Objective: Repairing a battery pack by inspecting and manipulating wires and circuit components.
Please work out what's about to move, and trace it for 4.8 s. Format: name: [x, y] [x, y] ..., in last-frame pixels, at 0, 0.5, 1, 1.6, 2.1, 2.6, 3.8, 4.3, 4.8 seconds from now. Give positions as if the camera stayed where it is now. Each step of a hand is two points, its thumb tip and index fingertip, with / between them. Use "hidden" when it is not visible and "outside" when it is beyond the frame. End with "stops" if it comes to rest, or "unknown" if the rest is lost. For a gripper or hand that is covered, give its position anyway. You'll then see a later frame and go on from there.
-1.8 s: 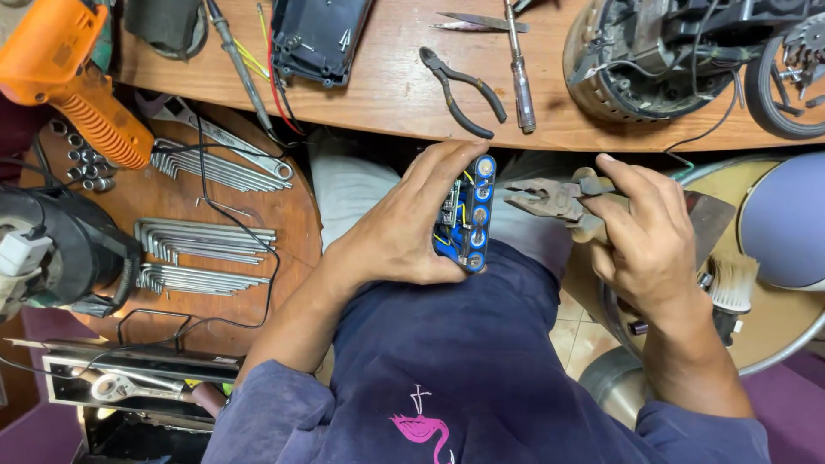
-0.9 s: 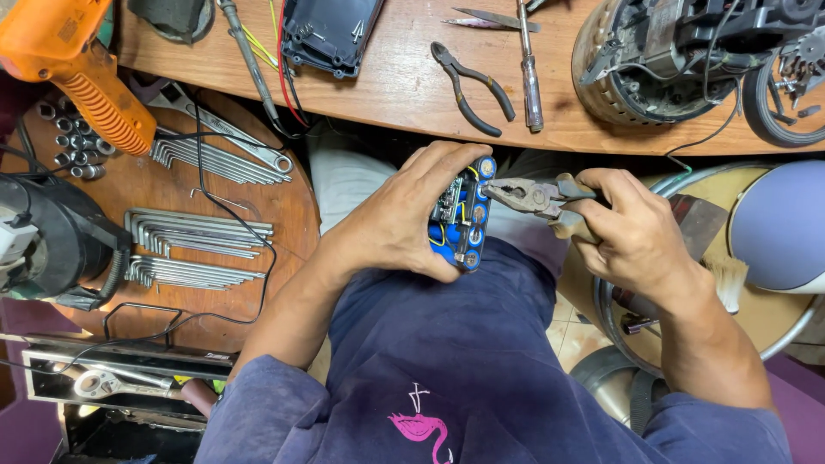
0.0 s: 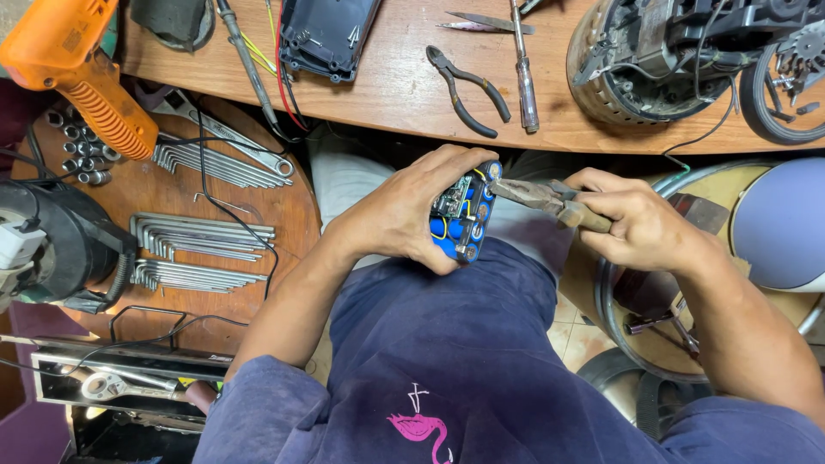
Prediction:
blue battery pack with circuit board: [465, 210] [463, 200] [461, 201] [465, 204] [480, 199] [449, 186] [398, 182] [402, 181] [421, 187]
large combination pliers: [554, 202] [551, 187] [547, 194] [550, 202] [558, 204] [557, 203] [431, 83] [419, 64] [419, 70]
left hand: [450, 262]/[495, 157] [454, 258]/[491, 139] [454, 256]/[489, 142] [459, 258]/[494, 155] [473, 260]/[511, 139] [443, 251]/[474, 123] [420, 239]/[400, 115] [430, 241]/[405, 109] [426, 238]/[427, 116]
right hand: [583, 227]/[567, 224] [565, 209]/[571, 185] [581, 222]/[578, 215] [571, 230]/[556, 225] [574, 237]/[559, 241] [575, 237]/[570, 233] [432, 136]/[437, 98] [429, 112]/[437, 91] [449, 191]/[451, 179]

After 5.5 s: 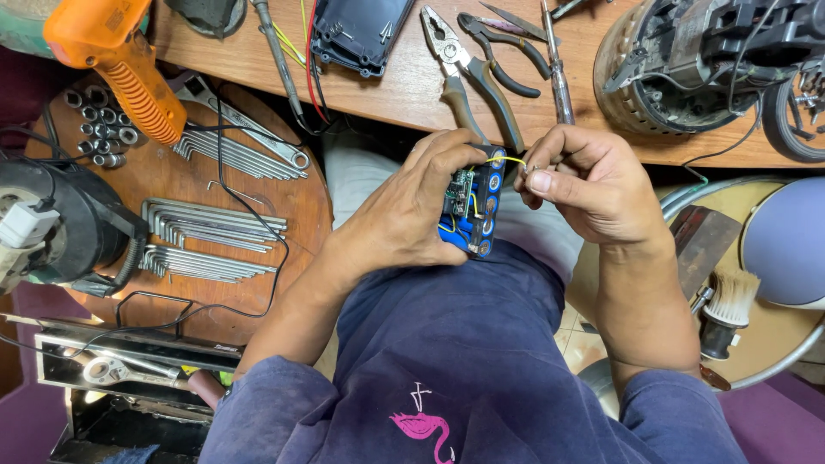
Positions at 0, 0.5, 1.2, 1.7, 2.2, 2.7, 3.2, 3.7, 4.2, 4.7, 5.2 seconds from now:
blue battery pack with circuit board: [473, 201] [475, 202] [472, 202] [435, 187] [441, 193] [458, 194] stops
large combination pliers: [462, 68] [462, 68] [462, 68] [453, 66] [542, 119] [567, 208] [560, 210] stops
left hand: [471, 241]/[480, 157] [467, 248]/[484, 161] [471, 251]/[484, 160] [455, 253]/[425, 138] [462, 259]/[444, 152] [458, 248]/[467, 155] stops
right hand: [532, 183]/[535, 176] [544, 179]/[542, 174] [543, 177]/[529, 164] [446, 103]/[471, 65] [540, 190]/[571, 139] [578, 232]/[574, 210] [572, 231]/[566, 210] [570, 235]/[568, 222] [575, 237]/[554, 226] [580, 236]/[552, 220] [569, 234]/[559, 221]

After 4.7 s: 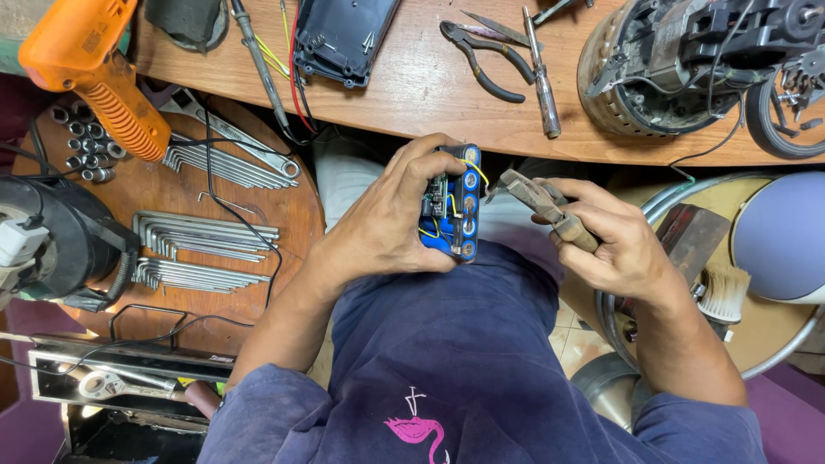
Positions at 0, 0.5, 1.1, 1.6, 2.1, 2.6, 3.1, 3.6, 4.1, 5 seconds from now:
blue battery pack with circuit board: [451, 204] [452, 203] [446, 192] [450, 196] [454, 199] [454, 202] [422, 176] [431, 183] [460, 199] [460, 196]
large combination pliers: [552, 211] [548, 213] [545, 213] [536, 217] [534, 220] [538, 220] [521, 152] [434, 70] stops
left hand: [454, 255]/[460, 162] [454, 254]/[459, 163] [468, 256]/[450, 150] [464, 259]/[456, 157] [462, 258]/[460, 158] [464, 260]/[460, 161] [453, 239]/[406, 136] [468, 253]/[409, 115] [480, 251]/[446, 140] [488, 259]/[447, 133]
right hand: [570, 237]/[542, 222] [560, 235]/[549, 222] [564, 238]/[545, 220] [554, 238]/[537, 219] [551, 238]/[538, 226] [556, 242]/[538, 229] [516, 182]/[526, 170] [431, 99]/[451, 93] [497, 196]/[504, 192] [520, 178]/[520, 166]

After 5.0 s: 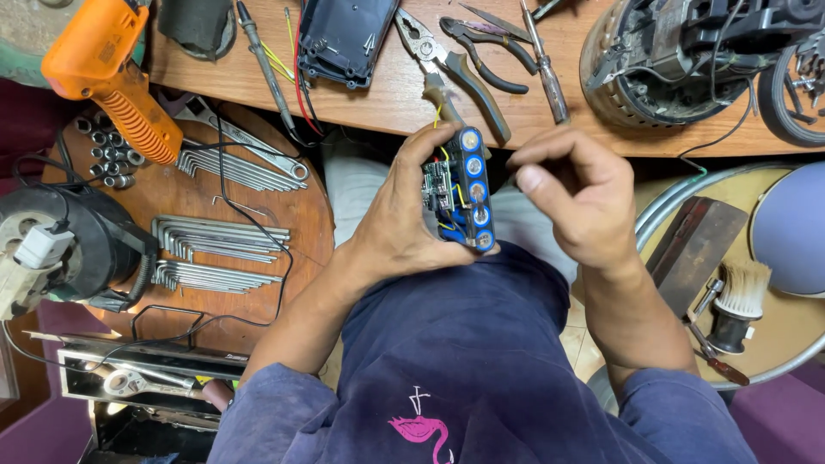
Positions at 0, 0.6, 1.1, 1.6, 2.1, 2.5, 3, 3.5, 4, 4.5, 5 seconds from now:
blue battery pack with circuit board: [462, 191] [427, 175] [446, 192] [453, 198] [454, 199] [460, 201] [449, 190] [448, 185] [451, 188] [449, 177] [449, 184]
slim clear-handled screwdriver: [543, 63] [541, 63] [540, 130] [521, 212] [536, 209] [541, 206] [526, 202] [523, 199] [521, 198] stops
left hand: [491, 254]/[446, 128] [469, 233]/[414, 109] [478, 239]/[441, 126] [480, 247]/[459, 133] [474, 243]/[465, 134] [477, 257]/[476, 138] [476, 247]/[459, 125] [472, 236]/[457, 122] [476, 244]/[465, 120] [477, 231]/[455, 109] [479, 241]/[465, 116]
right hand: [520, 172]/[521, 159] [524, 107]/[535, 79] [551, 157]/[547, 122] [544, 222]/[518, 202] [551, 217]/[527, 201] [563, 216]/[531, 201] [533, 211]/[517, 196] [531, 205]/[516, 193] [529, 201]/[503, 193] [514, 196]/[498, 181] [520, 200]/[498, 187]

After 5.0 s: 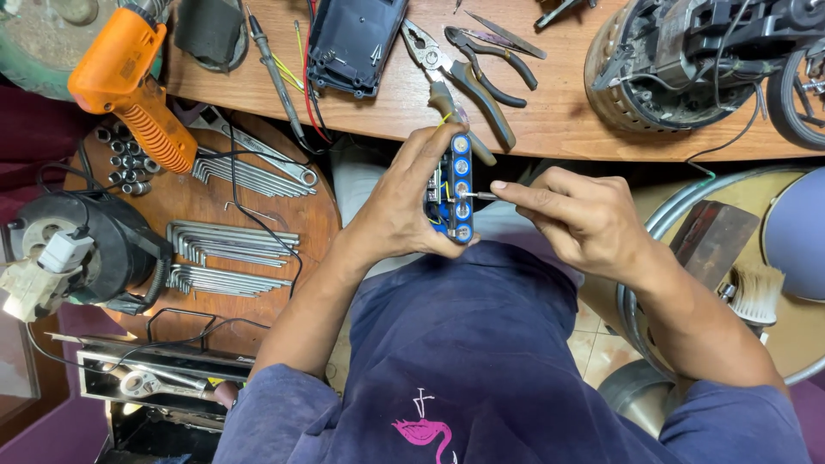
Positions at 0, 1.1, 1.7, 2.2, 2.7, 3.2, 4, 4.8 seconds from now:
blue battery pack with circuit board: [451, 188] [464, 207] [468, 202] [467, 208] [467, 217] [470, 198] [479, 214] [473, 202]
slim clear-handled screwdriver: [516, 198] [528, 221] [510, 201] [536, 220] [536, 229] [526, 209] [543, 226] [544, 217]
left hand: [482, 244]/[464, 122] [489, 267]/[486, 140] [502, 259]/[481, 141] [498, 258]/[479, 140] [492, 273]/[487, 155] [499, 247]/[473, 133] [508, 263]/[491, 155] [497, 247]/[478, 136]
right hand: [521, 203]/[499, 191] [521, 219]/[488, 216] [505, 203]/[485, 191] [524, 217]/[495, 205] [518, 228]/[490, 220] [511, 214]/[499, 203] [535, 225]/[509, 221] [511, 224]/[504, 199]

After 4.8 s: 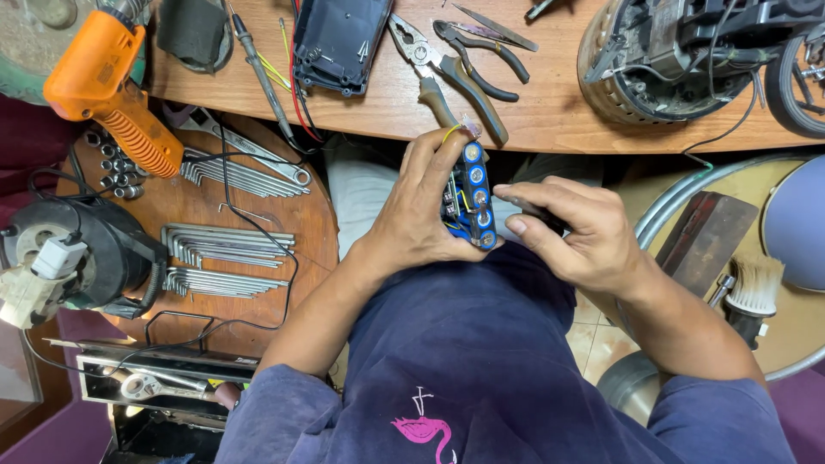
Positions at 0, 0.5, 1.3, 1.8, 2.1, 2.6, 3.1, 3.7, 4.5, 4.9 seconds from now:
blue battery pack with circuit board: [470, 196] [470, 196] [455, 195] [423, 179] [419, 181] [412, 167] [435, 188] [447, 198] [455, 203] [432, 184]
large combination pliers: [434, 72] [434, 72] [434, 72] [434, 72] [432, 66] [467, 68] [536, 232] [530, 255] [528, 256] [556, 212]
slim clear-handled screwdriver: [535, 211] [513, 189] [513, 222] [468, 80] [442, 73] stops
left hand: [496, 242]/[474, 128] [489, 233]/[472, 130] [491, 254]/[465, 124] [470, 233]/[410, 108] [468, 234]/[404, 110] [462, 218]/[402, 100] [466, 246]/[439, 114] [477, 246]/[458, 140] [455, 246]/[474, 142] [467, 244]/[439, 106]
right hand: [508, 218]/[501, 193] [491, 215]/[487, 205] [520, 221]/[501, 213] [484, 81]/[481, 79] [432, 142]/[449, 73] [494, 127]/[485, 64] [571, 281]/[554, 282] [587, 291]/[573, 296] [578, 290]/[577, 281] [584, 236]/[564, 210]

